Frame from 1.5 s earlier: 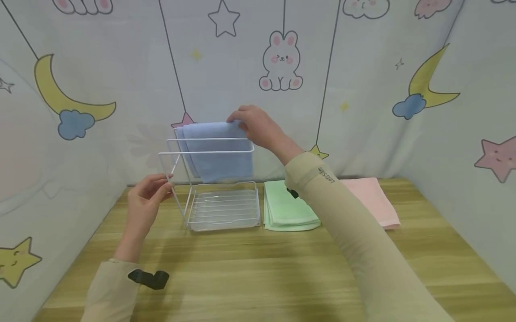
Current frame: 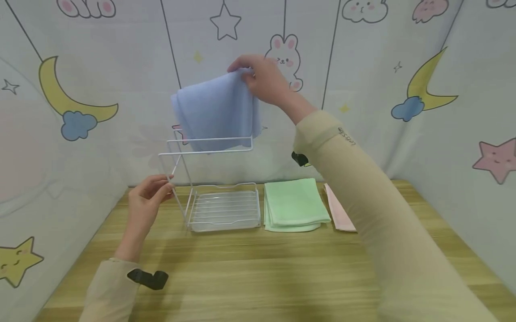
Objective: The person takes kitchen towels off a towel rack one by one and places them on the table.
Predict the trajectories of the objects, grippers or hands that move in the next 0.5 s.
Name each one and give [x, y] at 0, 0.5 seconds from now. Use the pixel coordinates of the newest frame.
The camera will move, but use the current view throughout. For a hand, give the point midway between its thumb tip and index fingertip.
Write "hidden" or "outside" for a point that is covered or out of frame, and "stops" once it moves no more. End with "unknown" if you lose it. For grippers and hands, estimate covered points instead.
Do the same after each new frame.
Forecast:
light blue towel: [218, 111] [251, 90]
right hand: [234, 75] [271, 44]

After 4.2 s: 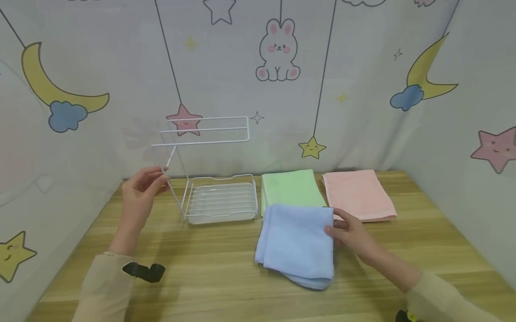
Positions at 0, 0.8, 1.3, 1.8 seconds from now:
light blue towel: [298, 244] [305, 260] stops
right hand: [319, 217] [320, 226] stops

